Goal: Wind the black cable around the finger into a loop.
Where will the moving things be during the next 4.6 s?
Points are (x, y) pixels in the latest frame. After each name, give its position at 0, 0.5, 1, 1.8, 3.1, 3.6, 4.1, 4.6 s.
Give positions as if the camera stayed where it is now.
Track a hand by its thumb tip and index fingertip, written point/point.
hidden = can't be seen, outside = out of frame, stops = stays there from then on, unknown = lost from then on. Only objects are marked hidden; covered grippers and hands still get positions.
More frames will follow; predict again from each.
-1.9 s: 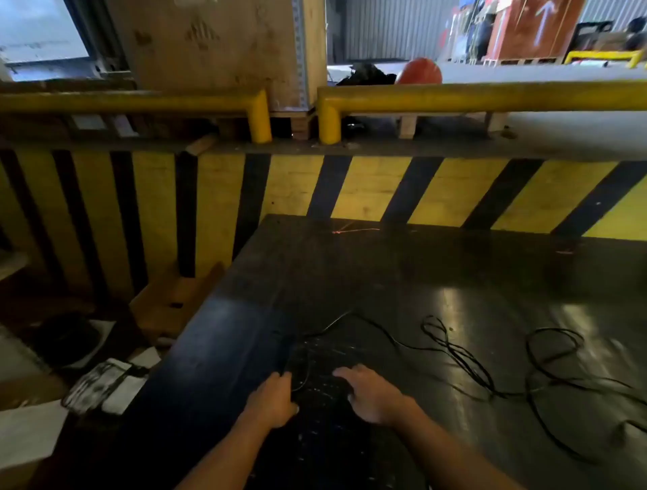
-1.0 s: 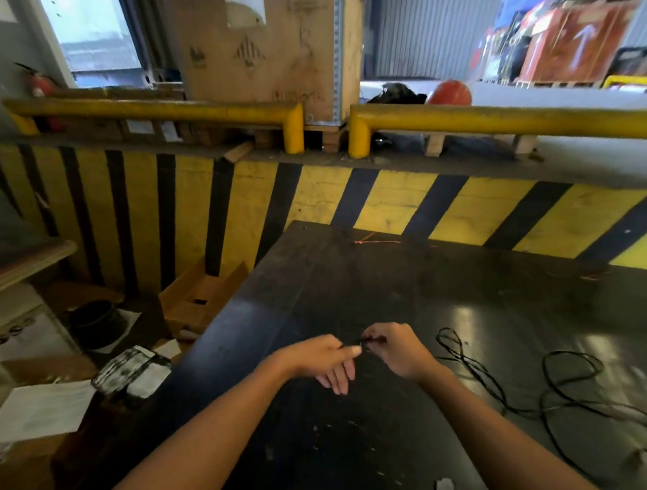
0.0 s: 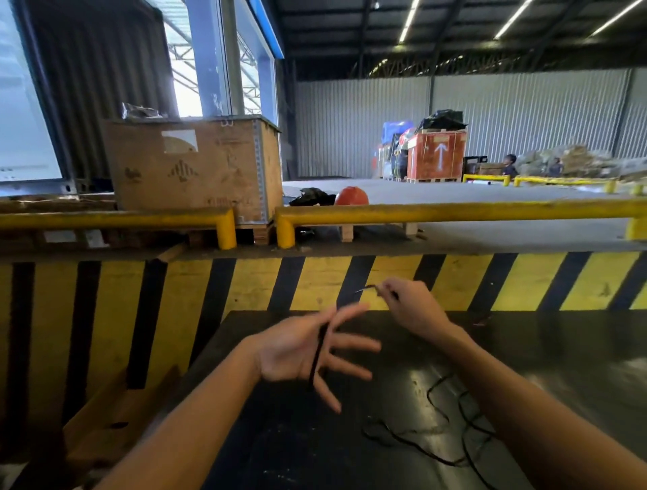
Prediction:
black cable: (435, 414) (438, 399) (407, 402) (419, 393) (305, 250) (328, 315) (299, 271) (327, 254)
left hand: (336, 303)/(367, 303) (330, 321)/(342, 323) (317, 260)/(323, 245) (335, 317)/(338, 332) (291, 215)/(309, 205) (338, 273)/(371, 280) (310, 242)/(322, 253) (311, 216)/(347, 211)
right hand: (375, 287)/(375, 299) (365, 292)/(368, 300) (334, 332)/(339, 344) (356, 294)/(367, 305) (334, 335)/(343, 358) (361, 269)/(368, 281) (333, 273)/(345, 285) (323, 307)/(326, 324)

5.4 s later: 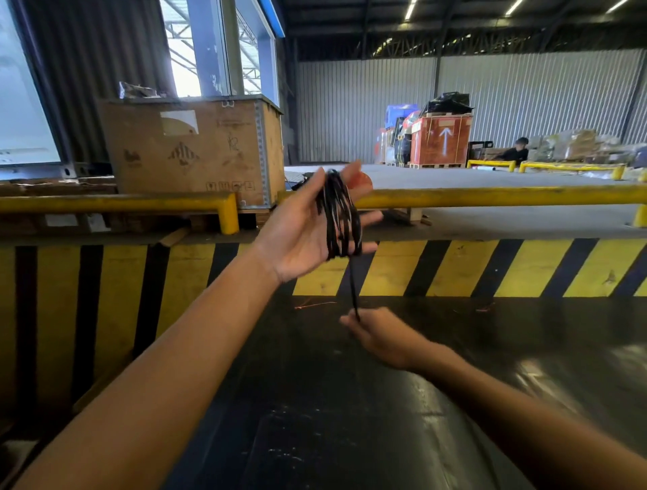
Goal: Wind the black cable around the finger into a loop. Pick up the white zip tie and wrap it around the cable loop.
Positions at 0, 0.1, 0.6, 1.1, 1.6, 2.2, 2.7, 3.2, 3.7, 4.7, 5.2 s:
black cable: (341, 217) (323, 202) (342, 318) (320, 281) (348, 300) (346, 293) (353, 302) (350, 348) (354, 399) outside (344, 479)
white zip tie: hidden hidden hidden hidden hidden hidden hidden hidden outside outside (386, 415)
left hand: (324, 175)/(364, 171) (308, 165)/(339, 158) (364, 278)/(396, 290) (331, 253)/(343, 251) (348, 253)/(395, 259) (312, 247)/(338, 281) (317, 263)/(343, 276) (340, 282)/(332, 313) (368, 342)/(359, 369) (344, 464)/(343, 472) (369, 438)/(371, 444)
right hand: (340, 317)/(347, 336) (331, 338)/(341, 356) (381, 264)/(384, 277) (345, 318)/(361, 336) (377, 283)/(362, 298) (369, 289)/(342, 293) (368, 289)/(357, 296) (358, 337)/(346, 330) (370, 370)/(364, 382) outside (383, 410)/(387, 410)

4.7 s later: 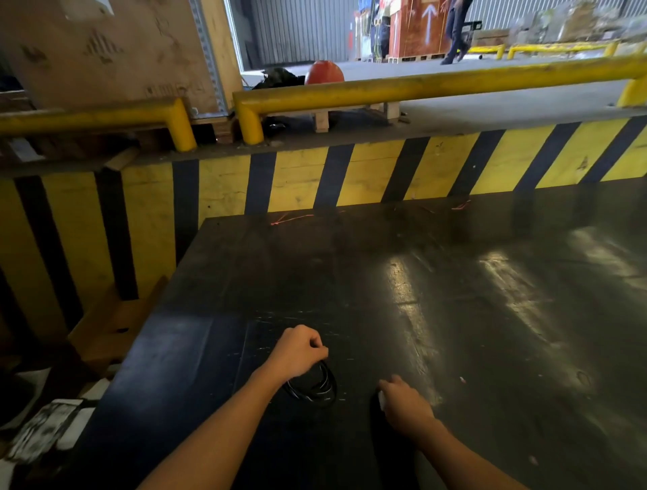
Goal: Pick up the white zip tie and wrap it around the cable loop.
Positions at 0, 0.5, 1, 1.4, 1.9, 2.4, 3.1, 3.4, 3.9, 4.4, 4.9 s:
black cable: (311, 382) (324, 362) (343, 268) (334, 255) (330, 246) (342, 239) (342, 220) (342, 219) (349, 226) (336, 216) (343, 232)
white zip tie: (382, 400) (360, 305) (361, 206) (350, 184) (349, 177) (391, 139) (374, 152) (347, 155) (340, 152) (318, 148) (339, 167)
left hand: (325, 351)/(324, 357) (345, 327)/(348, 331) (361, 221)/(365, 230) (350, 202)/(356, 212) (355, 192)/(359, 202) (347, 183)/(349, 195) (335, 160)/(344, 142) (336, 162)/(342, 145) (343, 167)/(353, 173) (329, 160)/(339, 178) (338, 176)/(351, 173)
right hand: (378, 393)/(377, 389) (358, 302)/(362, 302) (362, 203)/(365, 202) (358, 206)/(347, 190) (363, 190)/(352, 194) (408, 157)/(405, 153) (390, 163)/(386, 167) (368, 178)/(362, 173) (359, 170)/(357, 171) (330, 221)/(331, 190) (351, 201)/(356, 202)

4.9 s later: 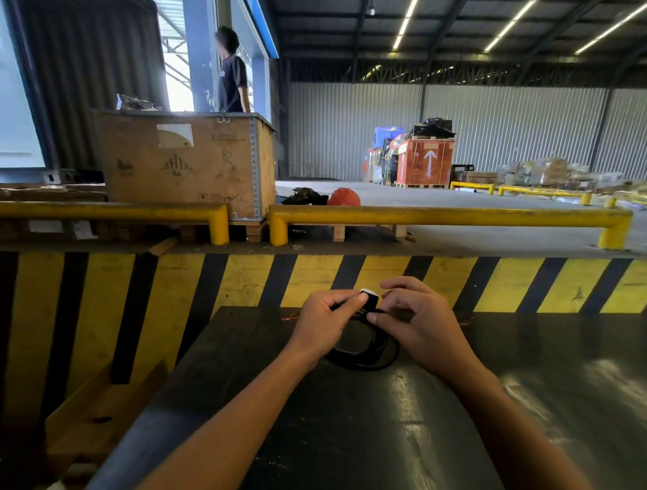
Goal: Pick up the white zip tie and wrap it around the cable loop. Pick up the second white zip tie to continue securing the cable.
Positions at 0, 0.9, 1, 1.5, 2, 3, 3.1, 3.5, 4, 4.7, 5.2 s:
black cable: (362, 341) (367, 360) (366, 363) (380, 355) (349, 415) (328, 489) (335, 478) (347, 409) (348, 385) (350, 383) (352, 369)
white zip tie: (369, 298) (377, 324) (377, 329) (398, 321) (374, 416) hidden hidden hidden hidden hidden hidden
white zip tie: hidden hidden hidden hidden outside (397, 474) (389, 430) (371, 365) (370, 344) (372, 354) (372, 352)
left hand: (361, 295)/(370, 293) (367, 308)/(378, 335) (368, 310)/(378, 335) (376, 353)/(371, 333) (347, 392)/(341, 381) (352, 453)/(354, 447) (363, 438)/(364, 440) (367, 376)/(373, 379) (365, 358)/(373, 361) (376, 362)/(385, 362) (374, 362)/(381, 360)
right hand: (370, 317)/(375, 318) (379, 331)/(378, 323) (378, 336)/(372, 335) (397, 322)/(402, 326) (399, 432)/(399, 428) (399, 485)/outside (389, 440)/(384, 445) (375, 370)/(372, 380) (372, 346)/(376, 324) (371, 351)/(364, 348) (372, 351)/(361, 348)

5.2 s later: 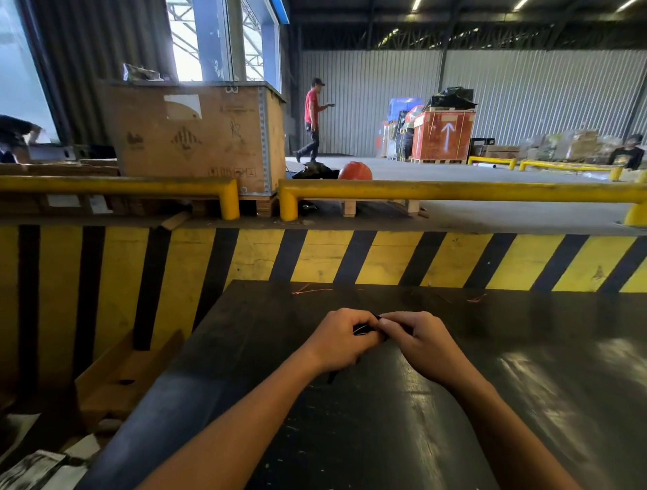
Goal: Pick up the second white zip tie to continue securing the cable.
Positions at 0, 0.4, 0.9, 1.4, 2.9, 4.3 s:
black cable: (359, 338) (360, 337) (346, 355) (352, 353) (377, 298) (381, 308)
white zip tie: (379, 321) (381, 322) (386, 317) (390, 308) (395, 293) (371, 279)
left hand: (380, 332)/(388, 330) (380, 329)/(386, 333) (369, 321)/(374, 329) (378, 315)/(382, 324) (368, 296)/(373, 288) (378, 310)/(361, 267)
right hand: (379, 321)/(368, 319) (384, 321)/(374, 325) (396, 311)/(390, 321) (381, 316)/(379, 298) (385, 304)/(386, 302) (385, 307)/(384, 295)

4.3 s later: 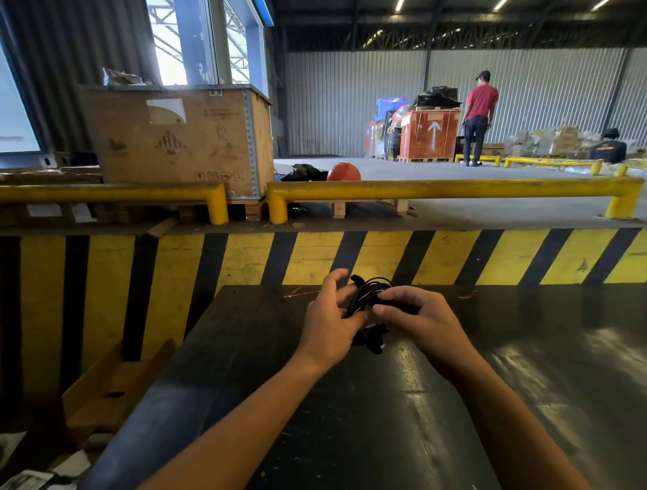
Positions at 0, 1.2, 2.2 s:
black cable: (370, 311) (381, 356) (357, 461)
white zip tie: (359, 283) (398, 333) (377, 453)
left hand: (368, 313)/(349, 270) (364, 365)/(361, 337) (349, 456)/(330, 434)
right hand: (374, 310)/(373, 298) (399, 328)/(402, 317) (375, 459)/(385, 449)

